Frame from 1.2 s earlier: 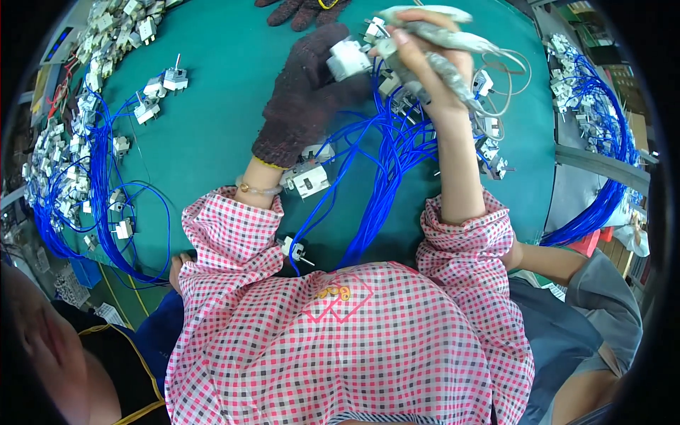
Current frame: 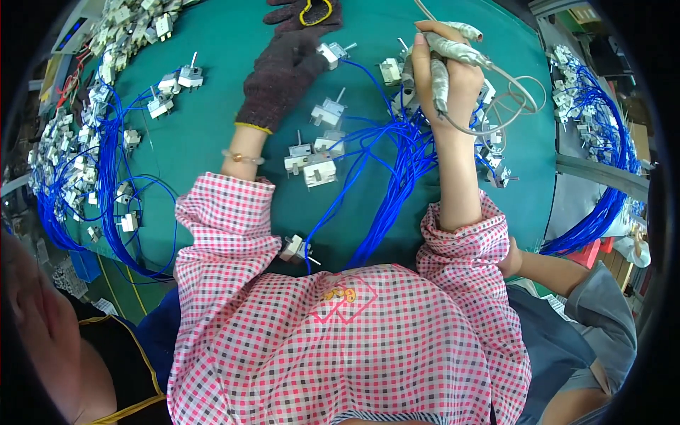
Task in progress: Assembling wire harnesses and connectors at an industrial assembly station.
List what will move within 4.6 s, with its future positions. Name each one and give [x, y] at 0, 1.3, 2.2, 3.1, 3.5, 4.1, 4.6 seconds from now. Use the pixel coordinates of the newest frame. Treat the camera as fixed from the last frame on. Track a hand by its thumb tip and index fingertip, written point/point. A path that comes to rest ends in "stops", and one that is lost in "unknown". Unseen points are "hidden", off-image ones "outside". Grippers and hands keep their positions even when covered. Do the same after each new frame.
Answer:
bunch of taped test probes with grey cables: [448, 55] [380, 62] [368, 78] [376, 74] [371, 78] [368, 86] [360, 89]
white thermostat switch with blue lead: [333, 54] [301, 80] [309, 87] stops
left hand: [327, 67]/[317, 43] [320, 104]/[300, 59] [323, 112]/[311, 67] [322, 112]/[310, 68] [321, 116]/[310, 68] [321, 114]/[311, 68] [324, 110]/[315, 67]
right hand: [421, 36]/[422, 26] [337, 83]/[328, 58] [328, 103]/[317, 75] [350, 85]/[333, 53] [345, 92]/[324, 67] [352, 95]/[325, 80] [347, 96]/[316, 80]

